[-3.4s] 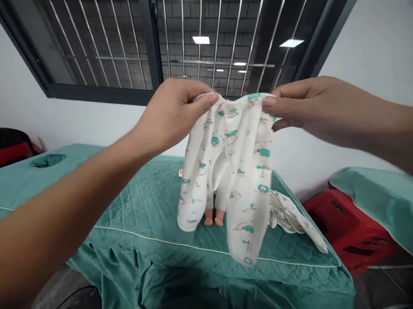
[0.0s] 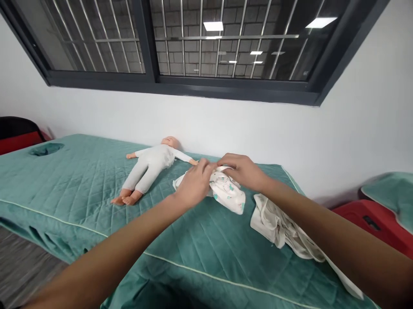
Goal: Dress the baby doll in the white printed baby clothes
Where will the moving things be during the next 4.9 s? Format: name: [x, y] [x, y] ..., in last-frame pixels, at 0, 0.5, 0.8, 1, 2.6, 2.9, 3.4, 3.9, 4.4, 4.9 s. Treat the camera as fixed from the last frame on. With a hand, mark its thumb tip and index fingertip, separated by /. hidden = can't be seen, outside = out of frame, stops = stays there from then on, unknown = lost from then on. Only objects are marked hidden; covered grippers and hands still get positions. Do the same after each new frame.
white baby pants with teal print: [226, 191] [223, 194] [227, 201] [210, 194] hidden hidden outside hidden hidden hidden
white baby top with teal print: [182, 181] [248, 225] hidden hidden hidden hidden hidden hidden hidden hidden
cream printed baby shirt: [274, 223] [274, 223] [274, 223] [274, 223] [274, 223] [274, 223] [274, 223] [274, 219] [218, 203] [215, 208]
cream printed baby pants: [316, 251] [316, 251] [316, 251] [316, 251] [316, 251] [316, 251] [316, 251] [298, 234] [218, 181] [213, 185]
left hand: [206, 177]/[216, 163] [203, 184]/[204, 182] [215, 204]/[213, 185] [206, 207]/[200, 184] unknown
right hand: [226, 170]/[215, 170] [233, 207]/[234, 186] [213, 212]/[213, 187] [196, 207]/[196, 187] [237, 242]/[236, 234] unknown

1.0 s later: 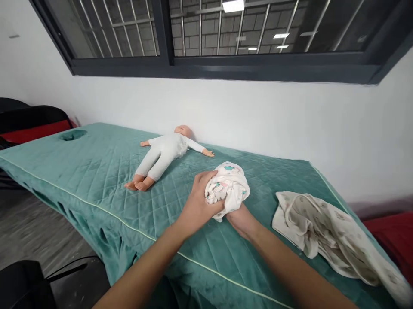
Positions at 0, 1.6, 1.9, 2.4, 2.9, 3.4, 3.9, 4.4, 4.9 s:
white baby pants with teal print: [228, 186] hidden hidden outside hidden hidden hidden hidden hidden
cream printed baby shirt: [303, 223] [303, 223] [303, 223] [303, 223] [303, 222] [235, 197] [230, 203] [227, 201] [226, 200]
cream printed baby pants: [361, 249] [361, 249] [361, 249] [361, 249] [351, 243] [241, 171] [231, 178] [275, 175] [339, 208]
right hand: [210, 199]/[210, 178] [258, 244]/[255, 234] unknown

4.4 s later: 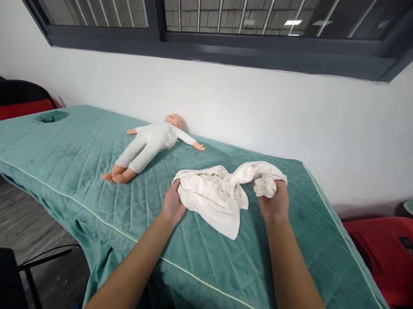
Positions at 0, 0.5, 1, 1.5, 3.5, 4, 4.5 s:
cream printed baby shirt: [212, 197] [211, 197] [212, 198] [214, 198] [245, 211] [224, 217] [218, 215]
cream printed baby pants: [261, 177] [324, 220] [324, 247] [318, 244] [330, 248] stops
left hand: [185, 176]/[192, 173] [188, 176]/[193, 172] [189, 177]/[193, 175] [191, 179]/[194, 176] [192, 157]/[196, 154] [210, 193]/[212, 187] [206, 181]/[199, 176]
right hand: [269, 176]/[262, 173] [349, 202]/[309, 186] [335, 234]/[332, 236] [304, 229]/[324, 215] [359, 193]/[331, 186] [222, 197]/[225, 184] [225, 188]/[243, 180]

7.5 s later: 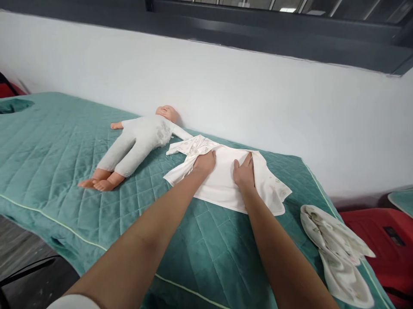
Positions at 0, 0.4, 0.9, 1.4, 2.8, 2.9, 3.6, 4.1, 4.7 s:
cream printed baby shirt: [225, 176] [224, 177] [226, 178] [226, 179] [220, 179] [220, 179] [225, 180] [232, 182] [236, 181]
left hand: [214, 151]/[208, 149] [214, 152]/[207, 150] [217, 162]/[209, 157] [219, 170]/[212, 160] [176, 164]/[174, 155] [183, 162]/[182, 152] [171, 154]/[167, 143] [184, 171]/[182, 169] [205, 190]/[204, 187]
right hand: [238, 160]/[251, 153] [236, 161]/[249, 155] [234, 162]/[246, 159] [231, 168]/[242, 163] [231, 204]/[231, 202] [218, 182]/[220, 176] [207, 154]/[208, 150] [211, 155]/[213, 150] [219, 158]/[220, 152]

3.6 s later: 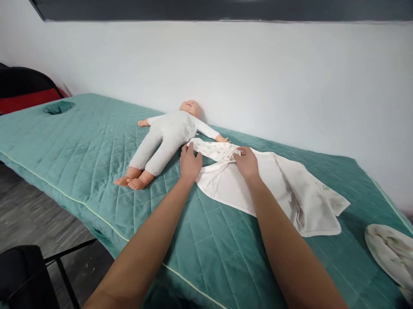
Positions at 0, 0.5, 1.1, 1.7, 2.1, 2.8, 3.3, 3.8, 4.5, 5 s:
cream printed baby shirt: [258, 185] [267, 187] [273, 186] [265, 186] [264, 183] [258, 183] stops
left hand: [198, 152]/[193, 141] [213, 172]/[210, 170] [238, 195]/[237, 192] [205, 172]/[204, 168] [214, 180]/[221, 171] [223, 183]/[226, 171] [228, 188]/[230, 186] [239, 193]/[233, 199] [147, 130]/[148, 130] [157, 121]/[169, 131]
right hand: [236, 154]/[236, 149] [241, 155]/[242, 149] [250, 158]/[250, 151] [241, 151]/[241, 141] [227, 159]/[227, 148] [311, 174]/[309, 166] [339, 187]/[335, 184] [270, 193]/[272, 201] [204, 129]/[213, 119] unknown

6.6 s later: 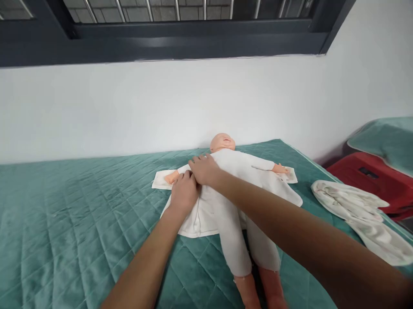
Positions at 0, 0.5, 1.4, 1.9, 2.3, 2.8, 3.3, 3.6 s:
baby doll: [234, 176] [242, 179] [258, 185] [256, 184] [255, 189] [255, 185] [243, 181] [241, 181]
cream printed baby shirt: [200, 210] [207, 204] [209, 200] [210, 203] [209, 200] [211, 197] [205, 198] [205, 203]
left hand: [197, 181]/[196, 179] [193, 179]/[192, 179] [182, 174]/[181, 176] [199, 179]/[199, 182] [186, 185]/[179, 186] [198, 197]/[196, 197] [202, 185]/[196, 183] [206, 165]/[206, 171]
right hand: [193, 172]/[192, 168] [204, 170]/[204, 164] [209, 177]/[214, 170] [202, 178]/[209, 171] [280, 166]/[279, 163] [280, 177]/[278, 177] [259, 164]/[262, 168] [259, 169]/[261, 171]

